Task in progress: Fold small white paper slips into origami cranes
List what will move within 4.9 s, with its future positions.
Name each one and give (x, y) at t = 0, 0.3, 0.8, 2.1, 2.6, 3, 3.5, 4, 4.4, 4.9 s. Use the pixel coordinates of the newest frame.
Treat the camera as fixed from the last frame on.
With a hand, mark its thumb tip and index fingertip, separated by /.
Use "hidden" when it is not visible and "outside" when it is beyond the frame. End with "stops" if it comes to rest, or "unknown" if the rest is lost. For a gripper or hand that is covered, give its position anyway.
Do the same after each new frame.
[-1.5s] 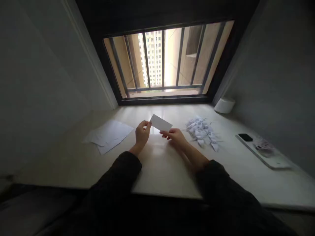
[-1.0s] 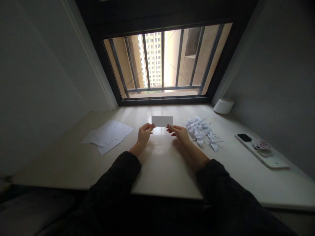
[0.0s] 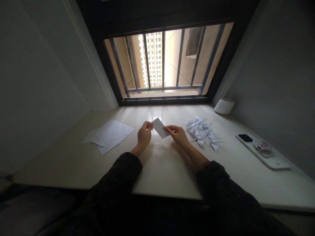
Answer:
left hand: (152, 124)/(153, 126) (158, 127)/(158, 129) (160, 127)/(160, 126) (156, 127)/(157, 127) (152, 127)/(158, 122) (158, 127)/(160, 128) (158, 126)/(158, 127) (157, 127)/(158, 127) (158, 129)/(157, 128) (156, 127)/(156, 126)
right hand: (165, 128)/(163, 129) (166, 127)/(166, 128) (164, 130)/(164, 130) (174, 122)/(173, 123) (173, 124)/(173, 119) (172, 124)/(172, 120) (168, 127)/(170, 121) (166, 129)/(168, 122) (168, 127)/(170, 122) (166, 128)/(165, 127)

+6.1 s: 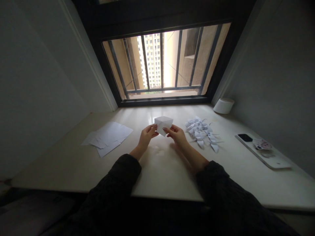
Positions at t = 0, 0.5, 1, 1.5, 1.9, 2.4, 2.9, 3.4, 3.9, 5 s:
small white paper slip: (163, 125) (163, 127) (162, 127) (161, 129) (161, 131) (158, 131) (165, 130) (163, 129) (163, 131) (165, 131)
left hand: (157, 126)/(158, 124) (159, 129)/(157, 123) (159, 128)/(159, 124) (161, 130)/(161, 126) (160, 128)/(161, 126) (157, 126)/(158, 126) (163, 132)/(163, 130) (161, 129)/(161, 127) (162, 132)/(163, 134) (164, 132)/(164, 134)
right hand: (165, 129)/(164, 126) (163, 130)/(165, 123) (160, 134)/(163, 122) (162, 132)/(161, 126) (162, 131)/(161, 127) (160, 134)/(161, 133) (166, 127)/(166, 124) (164, 128)/(164, 124) (164, 128)/(166, 133) (165, 130)/(165, 132)

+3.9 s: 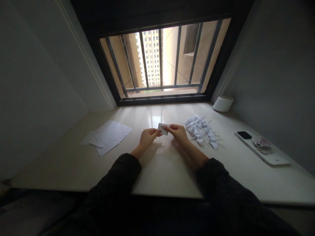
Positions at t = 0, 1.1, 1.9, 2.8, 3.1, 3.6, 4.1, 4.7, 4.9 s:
small white paper slip: (163, 129) (165, 129) (164, 130) (160, 123) stops

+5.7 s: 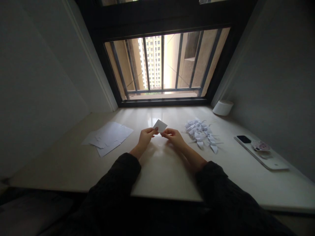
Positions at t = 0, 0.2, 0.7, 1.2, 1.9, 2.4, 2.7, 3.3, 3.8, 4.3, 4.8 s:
right hand: (161, 134)/(163, 136) (161, 134)/(163, 136) (164, 130)/(167, 128) (159, 137)/(158, 129) (163, 131)/(163, 126) (164, 131)/(163, 126) stops

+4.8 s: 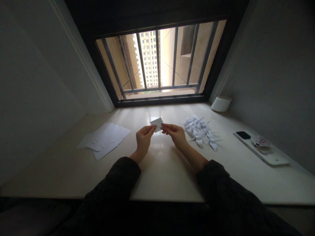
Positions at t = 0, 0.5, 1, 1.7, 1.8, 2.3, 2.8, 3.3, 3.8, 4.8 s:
small white paper slip: (157, 125) (157, 125) (158, 125) (157, 125) (157, 125) (158, 130) (157, 131) (157, 128) (156, 128) (159, 127)
left hand: (156, 127)/(155, 126) (156, 128)/(149, 127) (157, 128)/(151, 127) (155, 126)/(147, 129) (155, 126)/(147, 129) (157, 130)/(153, 129) (155, 128)/(154, 125) (155, 127)/(153, 122) (154, 128)/(156, 126) (160, 132)/(159, 126)
right hand: (163, 129)/(162, 125) (163, 129)/(162, 124) (160, 131)/(165, 127) (162, 128)/(167, 129) (162, 128)/(166, 128) (164, 128)/(167, 127) (159, 134)/(158, 127) (159, 134)/(160, 123) (159, 136)/(158, 124) (162, 129)/(160, 126)

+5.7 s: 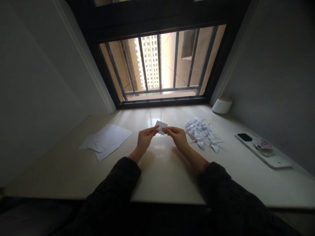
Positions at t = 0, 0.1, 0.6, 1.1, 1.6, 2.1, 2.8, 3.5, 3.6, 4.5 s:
right hand: (164, 130)/(163, 130) (164, 130)/(163, 130) (165, 129)/(164, 129) (163, 130)/(164, 128) (164, 130)/(165, 128) (165, 129)/(174, 133) (164, 130)/(173, 134) (164, 130)/(172, 133) (165, 130)/(172, 132) (165, 131)/(170, 129)

